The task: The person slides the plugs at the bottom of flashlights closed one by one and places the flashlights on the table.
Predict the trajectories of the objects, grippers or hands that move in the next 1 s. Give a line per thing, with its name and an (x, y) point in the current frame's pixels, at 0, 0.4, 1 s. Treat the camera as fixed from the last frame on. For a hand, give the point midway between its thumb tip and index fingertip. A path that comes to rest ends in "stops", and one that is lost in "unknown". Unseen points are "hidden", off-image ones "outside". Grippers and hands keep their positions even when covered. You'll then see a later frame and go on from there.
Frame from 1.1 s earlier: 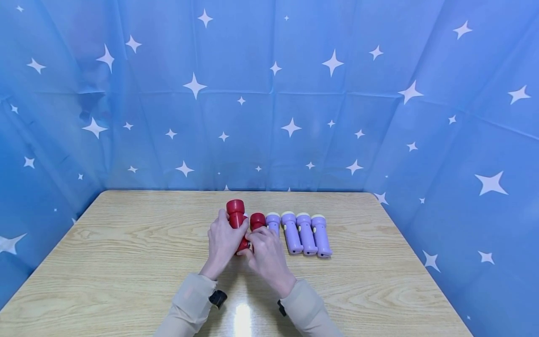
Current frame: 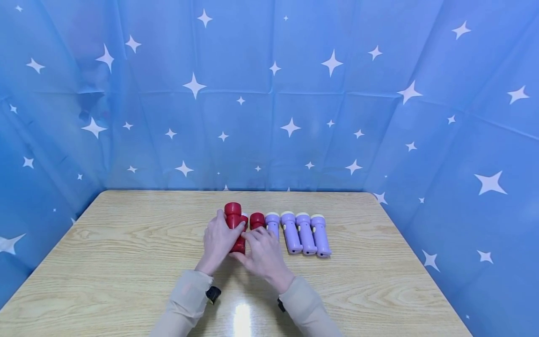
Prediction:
red flashlight: (235, 227) (222, 230) (222, 234)
left hand: (241, 221) (230, 225) (227, 227)
right hand: (243, 244) (263, 231) (270, 233)

